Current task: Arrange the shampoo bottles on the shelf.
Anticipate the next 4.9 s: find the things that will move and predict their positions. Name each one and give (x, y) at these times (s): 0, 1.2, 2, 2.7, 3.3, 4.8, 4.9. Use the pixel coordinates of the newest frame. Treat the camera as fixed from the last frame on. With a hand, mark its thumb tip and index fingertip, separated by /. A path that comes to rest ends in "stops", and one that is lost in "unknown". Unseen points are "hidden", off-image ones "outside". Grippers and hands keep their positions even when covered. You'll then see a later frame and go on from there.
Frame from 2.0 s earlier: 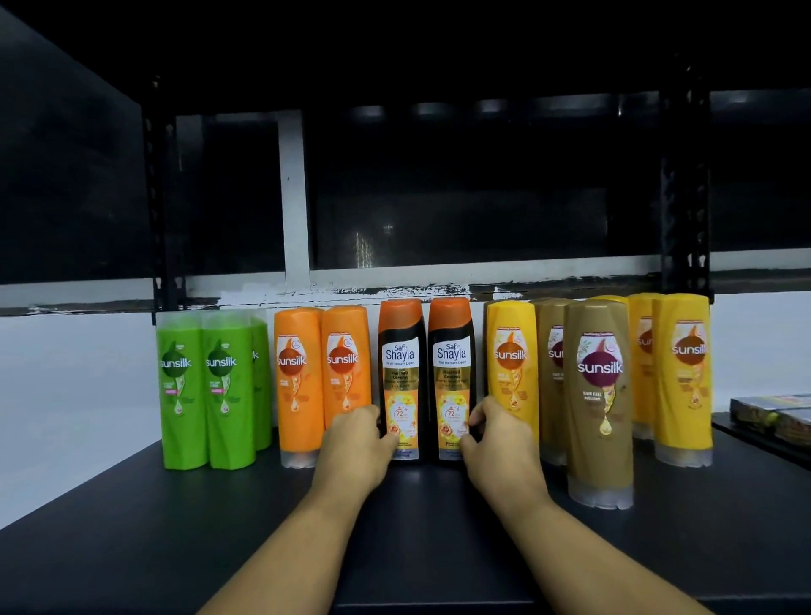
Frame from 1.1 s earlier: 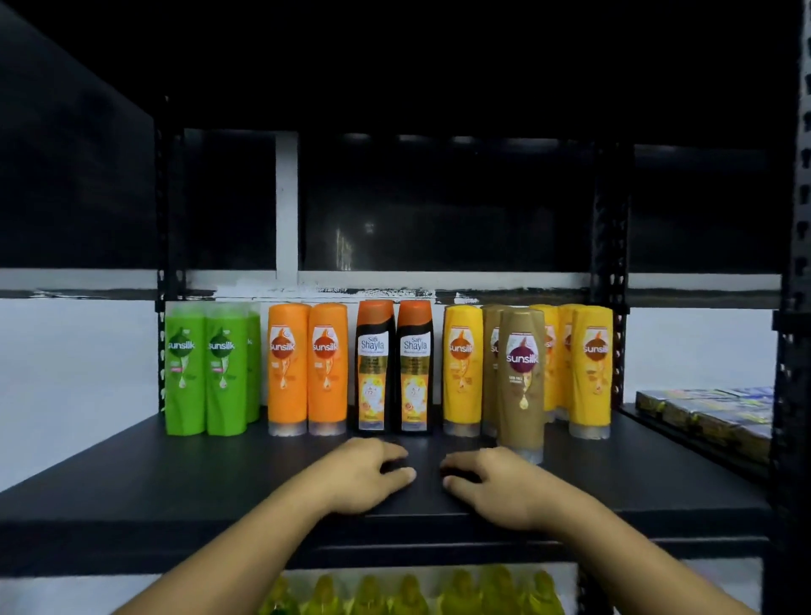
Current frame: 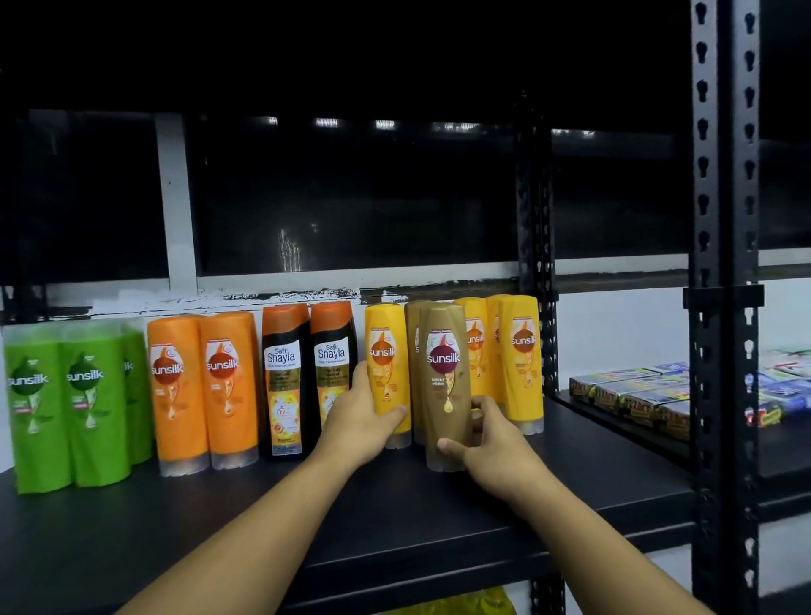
gold Sunsilk bottle: (445, 387) (466, 392) (441, 396) (385, 389) (378, 381) (384, 374) (384, 374)
yellow Sunsilk bottle: (388, 374) (422, 385) (444, 383) (462, 381) (487, 380) stops
left hand: (408, 408)/(379, 365) (438, 415)/(426, 406) (450, 424)/(434, 388) (394, 415)/(379, 383) (383, 434)/(364, 403) (383, 426)/(387, 407) (385, 428)/(390, 404)
right hand: (438, 437)/(460, 398) (468, 454)/(475, 408) (481, 432)/(458, 425) (446, 426)/(476, 397) (406, 419)/(433, 379) (421, 423)/(434, 408) (421, 422)/(435, 404)

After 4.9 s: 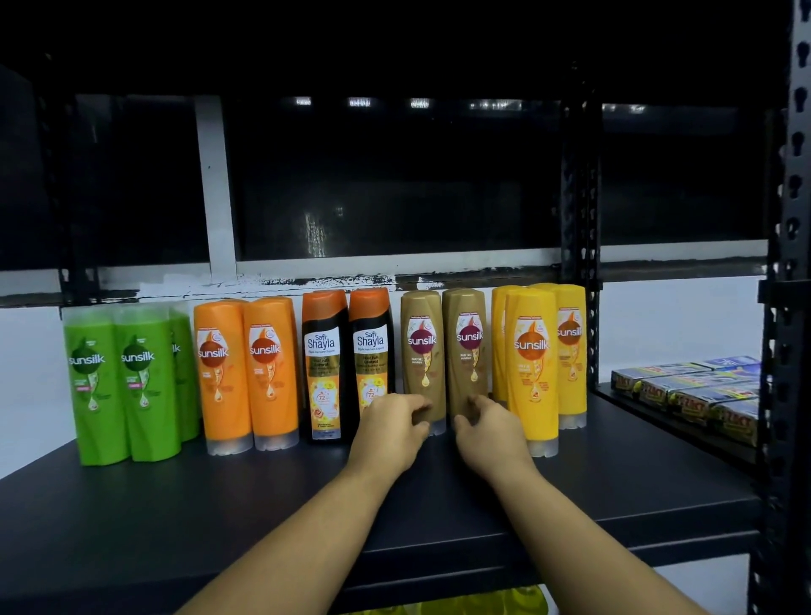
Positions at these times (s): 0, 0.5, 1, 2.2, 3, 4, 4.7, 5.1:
yellow Sunsilk bottle: (532, 373) (532, 373) (532, 373) (522, 365) (519, 360) stops
left hand: (424, 417)/(428, 394) (421, 426)/(429, 393) (465, 469)/(462, 448) (539, 413)/(504, 380) (520, 401)/(515, 400) (533, 418)/(524, 391) (529, 429)/(523, 396) (537, 432)/(528, 410)
right hand: (461, 413)/(474, 395) (464, 413)/(473, 393) (490, 481)/(485, 461) (567, 419)/(589, 400) (572, 408)/(590, 379) (575, 405)/(579, 396) (573, 407)/(580, 398) (573, 407)/(570, 409)

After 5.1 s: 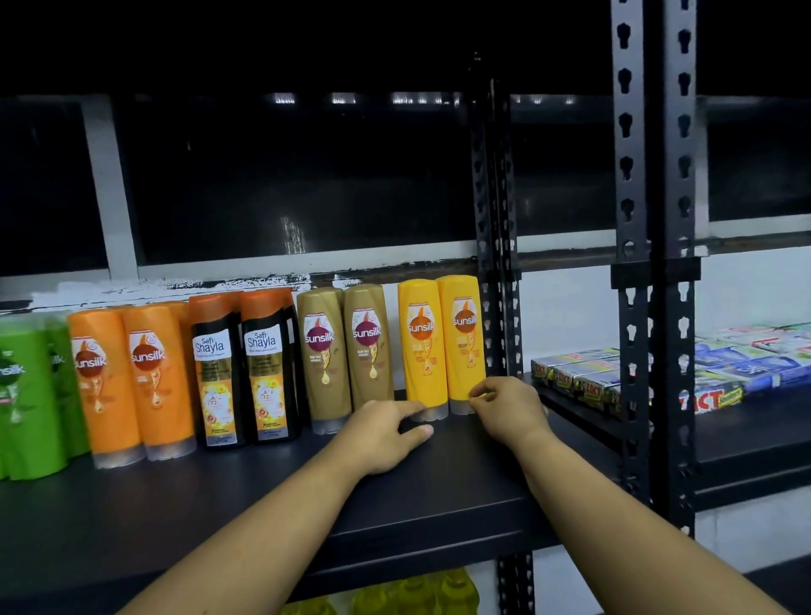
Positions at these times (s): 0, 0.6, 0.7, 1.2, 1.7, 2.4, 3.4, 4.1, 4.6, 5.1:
left hand: (429, 425)/(428, 403) (427, 432)/(424, 406) (414, 445)/(415, 418) (313, 392)/(310, 388) (328, 316)/(322, 284) (321, 315)/(316, 291) (206, 323)/(219, 288) outside outside outside
right hand: (474, 398)/(471, 399) (460, 404)/(464, 401) (452, 406)/(454, 402) (349, 382)/(356, 375) (351, 313)/(348, 275) (345, 311)/(345, 272) (237, 321)/(240, 284) (18, 296)/(37, 285) (3, 319)/(32, 317) outside/(19, 328)

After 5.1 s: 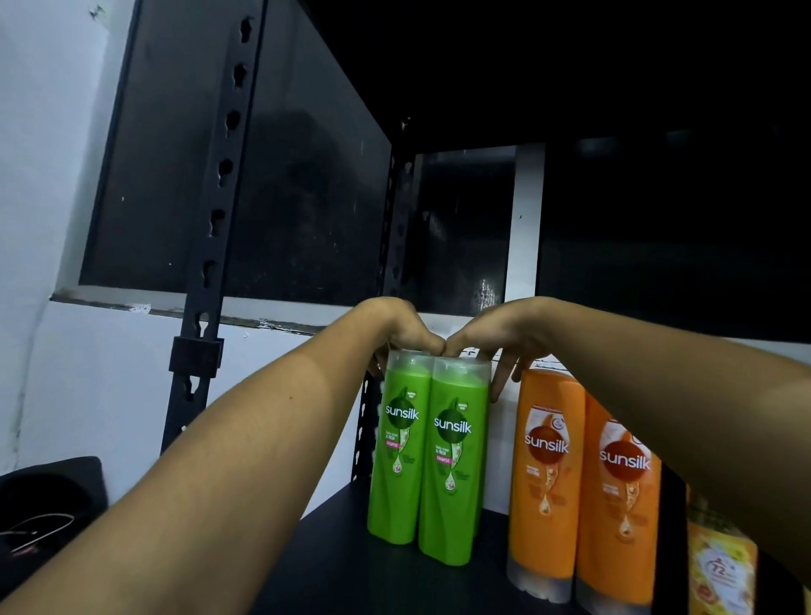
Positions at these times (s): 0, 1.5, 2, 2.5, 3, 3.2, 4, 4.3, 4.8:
green Sunsilk bottle: (400, 448) (400, 448) (385, 444) (435, 447) stops
green Sunsilk bottle: (452, 462) (453, 461) (437, 453) (447, 458) stops
orange Sunsilk bottle: (546, 484) (546, 484) (546, 484) (546, 484) (546, 484) (546, 484) (576, 488) (584, 488) (655, 503)
orange Sunsilk bottle: (620, 502) (620, 502) (620, 502) (620, 502) (620, 502) (620, 502) (619, 500) (614, 499) (601, 500)
left hand: (441, 360)/(415, 363) (425, 379)/(427, 355) (406, 375)/(408, 357) (450, 331)/(454, 326) (586, 370)/(565, 363) (583, 377)/(561, 370) (583, 384)/(578, 380) (576, 398)/(572, 375) (606, 372)/(599, 351)
right hand: (443, 368)/(453, 373) (437, 385)/(425, 352) (427, 376)/(419, 344) (537, 331)/(530, 321) (593, 387)/(580, 378) (592, 390)/(577, 383) (614, 417)/(581, 384) (611, 411)/(584, 384) (669, 380)/(637, 353)

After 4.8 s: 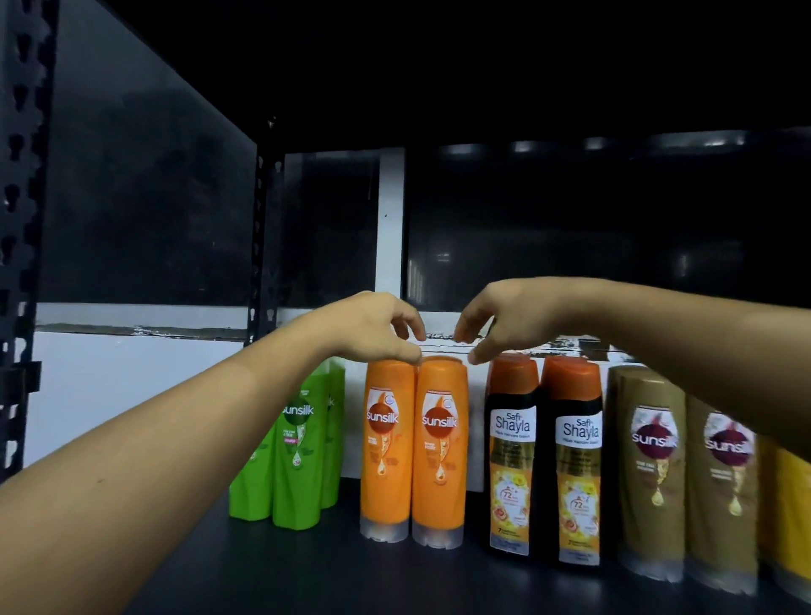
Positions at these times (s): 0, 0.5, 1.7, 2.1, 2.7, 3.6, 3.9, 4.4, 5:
left hand: (425, 355)/(427, 337) (540, 392)/(533, 354) (531, 388)/(528, 358) (535, 387)/(527, 354) (546, 348)/(534, 341) (527, 364)/(513, 360) (576, 332)/(566, 337) (695, 416)/(670, 371) (691, 409)/(668, 373)
right hand: (467, 357)/(454, 336) (577, 396)/(551, 354) (575, 393)/(554, 354) (571, 396)/(556, 354) (573, 341)/(565, 339) (560, 359)/(557, 359) (673, 337)/(657, 338) (723, 405)/(688, 366) (708, 394)/(679, 366)

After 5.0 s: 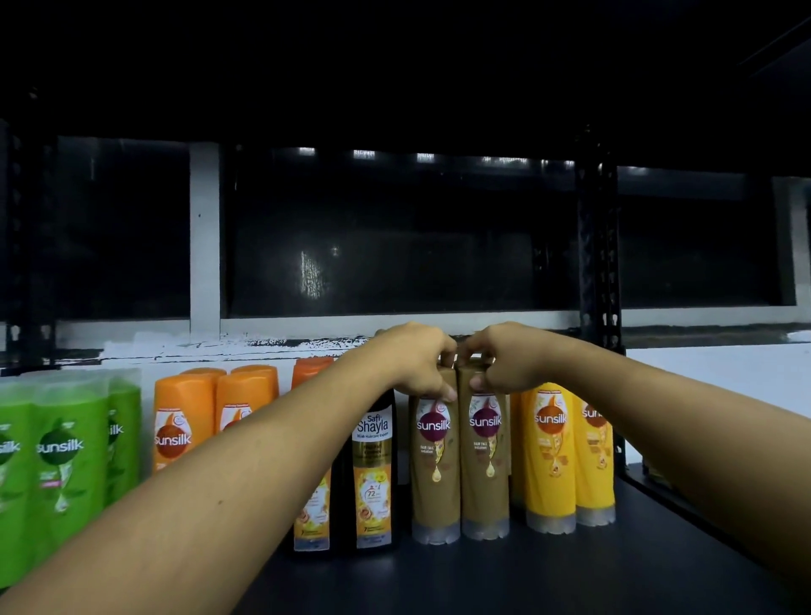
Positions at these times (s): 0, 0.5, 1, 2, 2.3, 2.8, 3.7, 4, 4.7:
left hand: (456, 395)/(447, 365) (453, 397)/(447, 366) (438, 346)/(432, 343) (469, 338)/(466, 340) (565, 369)/(559, 346) (572, 391)/(558, 365) (542, 341)/(535, 337) (552, 367)/(536, 362) (543, 350)/(525, 350)
right hand: (470, 380)/(457, 358) (468, 382)/(456, 359) (461, 353)/(457, 349) (498, 327)/(486, 331) (595, 366)/(576, 350) (573, 377)/(577, 358) (571, 334)/(572, 333) (554, 357)/(563, 351) (551, 345)/(548, 349)

